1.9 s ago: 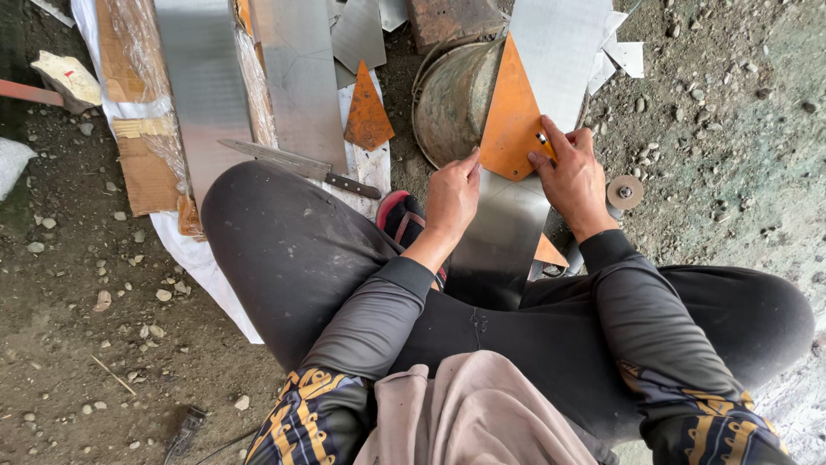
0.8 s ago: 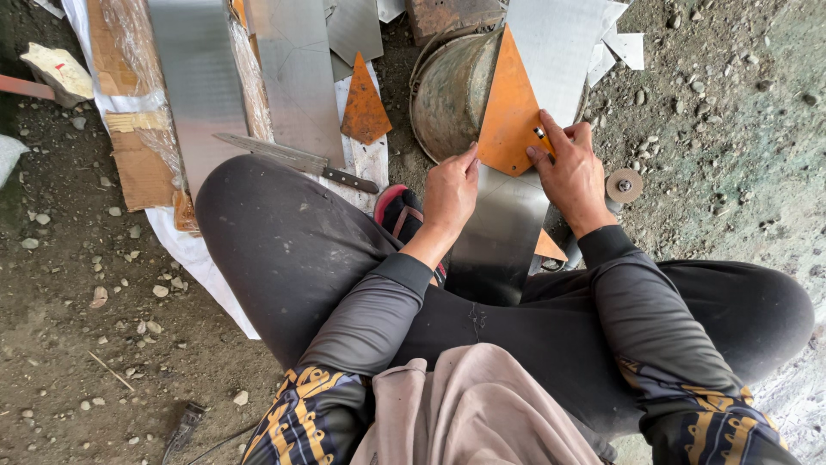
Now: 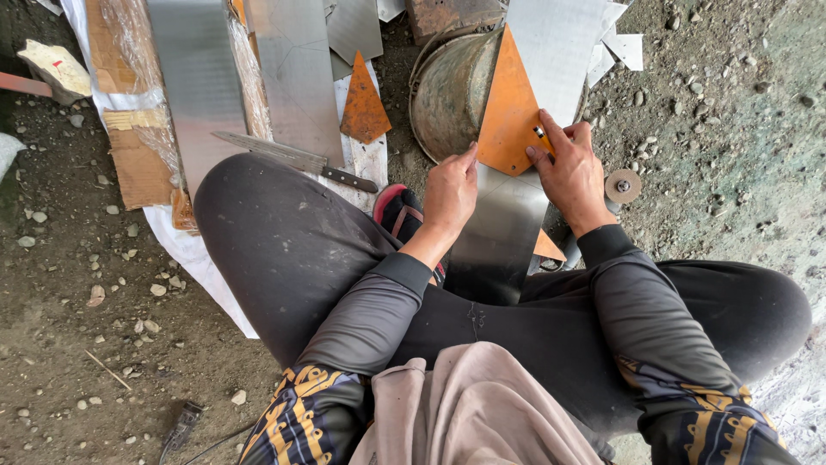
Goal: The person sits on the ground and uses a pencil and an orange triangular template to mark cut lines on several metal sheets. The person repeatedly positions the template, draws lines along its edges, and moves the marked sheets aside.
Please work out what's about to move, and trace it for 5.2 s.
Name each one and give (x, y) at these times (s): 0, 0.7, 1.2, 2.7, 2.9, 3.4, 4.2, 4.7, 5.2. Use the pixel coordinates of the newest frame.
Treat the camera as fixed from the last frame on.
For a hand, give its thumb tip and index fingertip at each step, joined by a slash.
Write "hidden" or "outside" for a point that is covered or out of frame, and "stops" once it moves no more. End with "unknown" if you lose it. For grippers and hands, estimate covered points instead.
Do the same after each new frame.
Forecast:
yellow pencil: (546, 142) (545, 142) (545, 141) (543, 141) (544, 140) (538, 140) (543, 132) (553, 32) (542, 59)
left hand: (475, 162)/(477, 140) (477, 163)/(477, 143) (476, 163)/(476, 142) (475, 163)/(475, 141) (475, 162)/(475, 142) (478, 156)/(474, 139) (496, 123)/(496, 70) (491, 115)/(487, 79) (490, 123)/(489, 86)
right hand: (530, 149)/(544, 111) (529, 150)/(543, 111) (528, 151)/(543, 111) (527, 150)/(542, 111) (527, 150)/(542, 111) (526, 152)/(536, 111) (524, 141)/(537, 106) (558, 14)/(538, 25) (541, 45)/(530, 54)

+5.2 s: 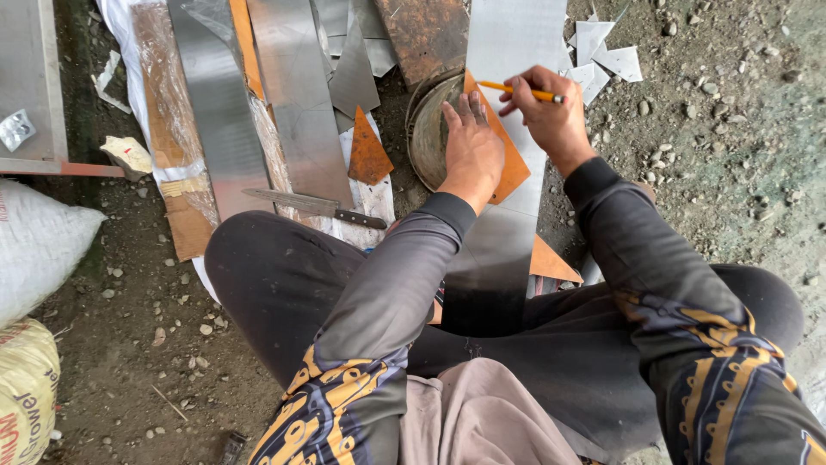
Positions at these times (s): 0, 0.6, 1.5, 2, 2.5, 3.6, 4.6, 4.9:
orange triangular template: (502, 147) (505, 144) (505, 141) (509, 141) (509, 142) (492, 142) (460, 123) (450, 125)
yellow pencil: (520, 90) (575, 209) (525, 234) (522, 235) (517, 235) (546, 225) (543, 218) (537, 215)
left hand: (485, 152)/(480, 118) (486, 140)/(479, 108) (489, 139)/(482, 109) (488, 141)/(482, 110) (490, 140)/(483, 106) (493, 177)/(462, 98) (430, 141)/(431, 142) (415, 153)/(421, 151)
right hand: (516, 78)/(508, 87) (572, 201)/(567, 197) (517, 224)/(519, 226) (515, 228)/(517, 227) (510, 229)/(512, 226) (532, 225)/(537, 231) (530, 215)/(530, 222) (523, 211)/(517, 220)

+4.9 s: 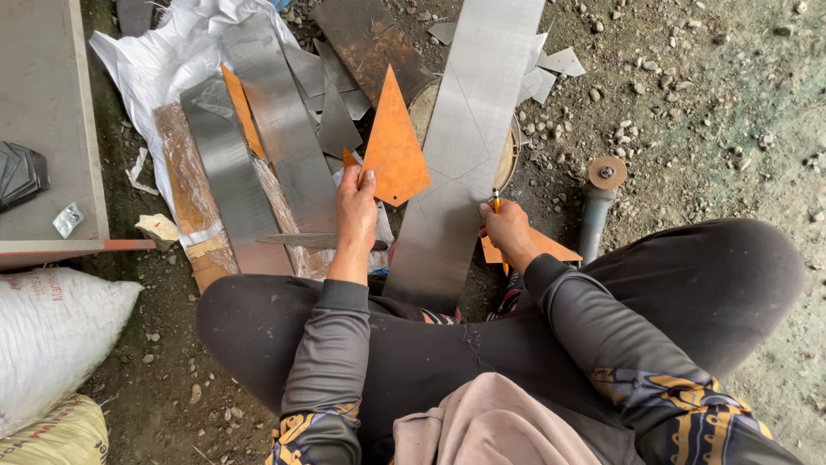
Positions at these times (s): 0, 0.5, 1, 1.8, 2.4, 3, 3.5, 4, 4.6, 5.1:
orange triangular template: (394, 145) (406, 173) (467, 148) (441, 142) (636, 123) (640, 114) (628, 124) (613, 123) (693, 113) (691, 109)
long steel sheet: (465, 142) (467, 142) (470, 125) (480, 138) (457, 155) (458, 163) (458, 171) (458, 150) (379, 120) (451, 134)
yellow pencil: (497, 207) (487, 231) (493, 244) (514, 202) (687, 162) (695, 158) (694, 160) (676, 147) (752, 160) (748, 145)
left hand: (369, 172)/(376, 171) (381, 189)/(386, 189) (429, 161)/(428, 153) (410, 169)/(416, 164) (411, 197)/(404, 206) (411, 169)/(399, 175) (428, 168)/(415, 190) (427, 142)/(423, 139) (388, 89)/(398, 82) (483, 82)/(482, 85)
right hand: (482, 206)/(482, 216) (471, 212)/(470, 222) (474, 229)/(476, 236) (498, 199)/(505, 214) (644, 140)/(650, 140) (659, 130)/(662, 138) (655, 137)/(659, 143) (639, 125)/(642, 138) (737, 117)/(739, 122) (719, 113)/(718, 121)

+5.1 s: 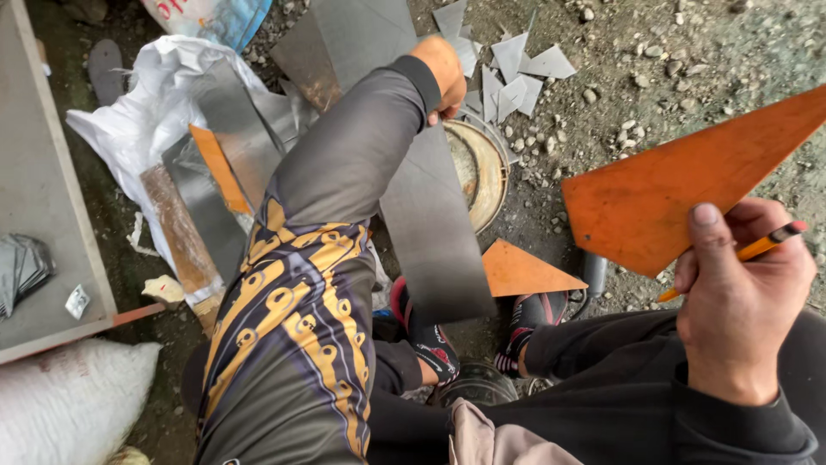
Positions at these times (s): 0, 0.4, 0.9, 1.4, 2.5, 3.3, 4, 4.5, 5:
orange triangular template: (671, 185) (637, 165) (472, 313) (352, 429) (411, 357) (365, 402) stops
long steel sheet: (416, 174) (422, 172) (414, 210) (415, 225) (408, 241) (371, 279) (250, 429) stops
yellow pencil: (749, 252) (729, 237) (677, 250) (483, 299) (603, 208) (589, 253) (571, 309) (523, 269) (498, 287)
orange triangular template: (524, 271) (524, 271) (524, 271) (524, 271) (524, 271) (519, 291) (426, 288) (403, 246) (405, 270)
left hand: (438, 113)/(440, 112) (448, 123)/(446, 122) (458, 138)/(456, 93) (386, 308)/(389, 312) (412, 311)/(408, 313) (407, 303)/(398, 301) (377, 284)/(373, 274) (351, 252)/(361, 259) (364, 283)/(373, 274)
right hand: (706, 203)/(707, 208) (682, 200)/(684, 201) (625, 214)/(633, 222) (461, 305)/(467, 302) (581, 189)/(582, 196) (529, 296)/(559, 284) (520, 276)/(525, 279) (494, 246)/(494, 254) (469, 271)/(470, 270)

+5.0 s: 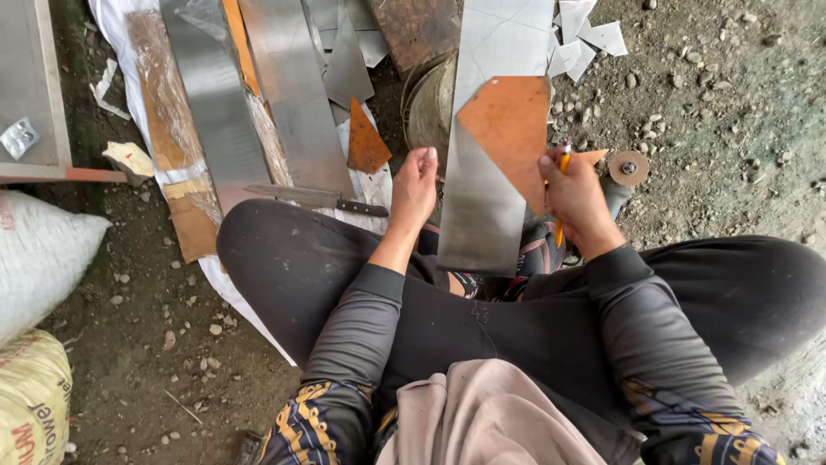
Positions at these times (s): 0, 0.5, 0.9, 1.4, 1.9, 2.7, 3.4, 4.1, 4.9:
orange triangular template: (590, 158) (590, 158) (590, 158) (590, 158) (594, 92) outside (453, 114) (457, 76) (437, 72)
long steel sheet: (480, 161) (480, 161) (498, 138) (503, 121) (503, 105) (505, 89) (512, 77) (501, 85) (501, 85)
yellow pencil: (563, 181) (571, 172) (704, 155) (596, 228) (577, 179) (681, 75) (521, 143) (512, 149) (509, 151)
orange triangular template: (510, 129) (493, 146) (681, 106) (561, 183) (542, 226) stops
left hand: (432, 152)/(430, 154) (430, 148)/(402, 121) (459, 185)/(439, 179) (457, 190)/(447, 192) (458, 190)/(444, 193) (465, 200)/(452, 205) (461, 173)/(451, 170) (456, 171)/(446, 164) (451, 181)/(446, 152)
right hand: (543, 160)/(538, 163) (552, 170)/(553, 163) (689, 143)/(682, 147) (571, 199)/(572, 209) (562, 181)/(574, 195) (664, 71)/(664, 73) (503, 145)/(510, 128) (494, 156)/(503, 123) (495, 155)/(502, 120)

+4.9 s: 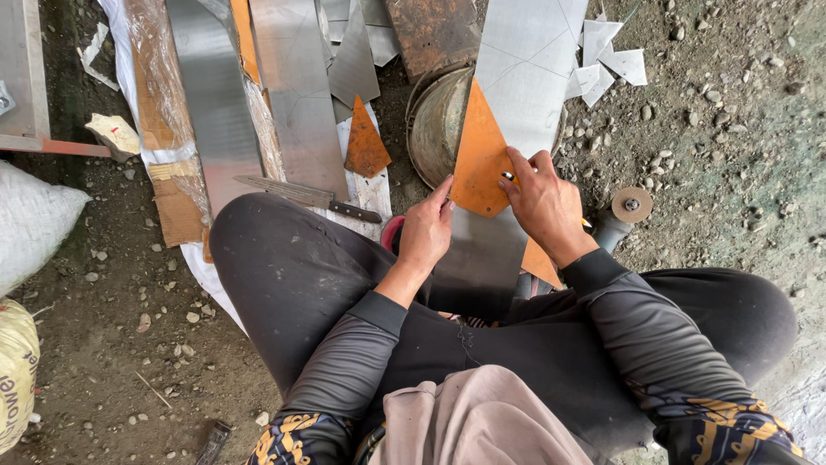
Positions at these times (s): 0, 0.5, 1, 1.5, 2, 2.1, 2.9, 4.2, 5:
orange triangular template: (481, 158) (478, 160) (460, 167) (462, 165) (499, 141) (507, 138) (517, 137) (515, 142) (512, 147)
yellow pencil: (516, 181) (514, 179) (513, 182) (519, 183) (544, 207) (544, 206) (540, 209) stops
left hand: (453, 204)/(451, 173) (453, 203)/(452, 174) (451, 205)/(449, 175) (452, 203)/(451, 174) (457, 200)/(437, 163) stops
right hand: (502, 183)/(513, 148) (500, 184)/(513, 149) (499, 187)/(509, 151) (503, 185)/(513, 150) (503, 189)/(516, 163) (501, 191)/(514, 162) (505, 197)/(509, 163) stops

